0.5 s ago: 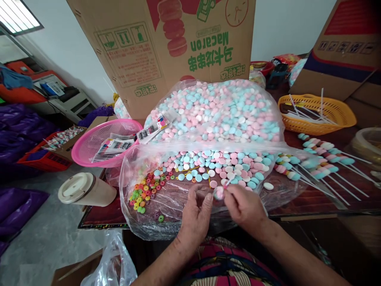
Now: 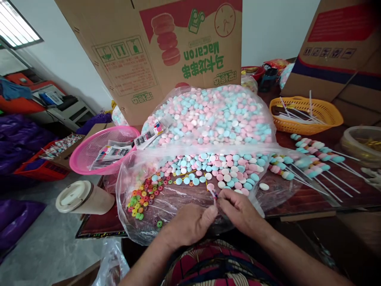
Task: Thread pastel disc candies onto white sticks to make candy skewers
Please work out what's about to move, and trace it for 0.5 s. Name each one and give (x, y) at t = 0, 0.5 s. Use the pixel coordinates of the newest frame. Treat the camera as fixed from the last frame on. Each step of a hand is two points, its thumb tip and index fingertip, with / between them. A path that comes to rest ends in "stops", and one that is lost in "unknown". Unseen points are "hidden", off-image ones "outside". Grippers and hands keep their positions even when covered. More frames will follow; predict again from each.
left hand: (209, 201)/(220, 228) (194, 185)/(223, 216)

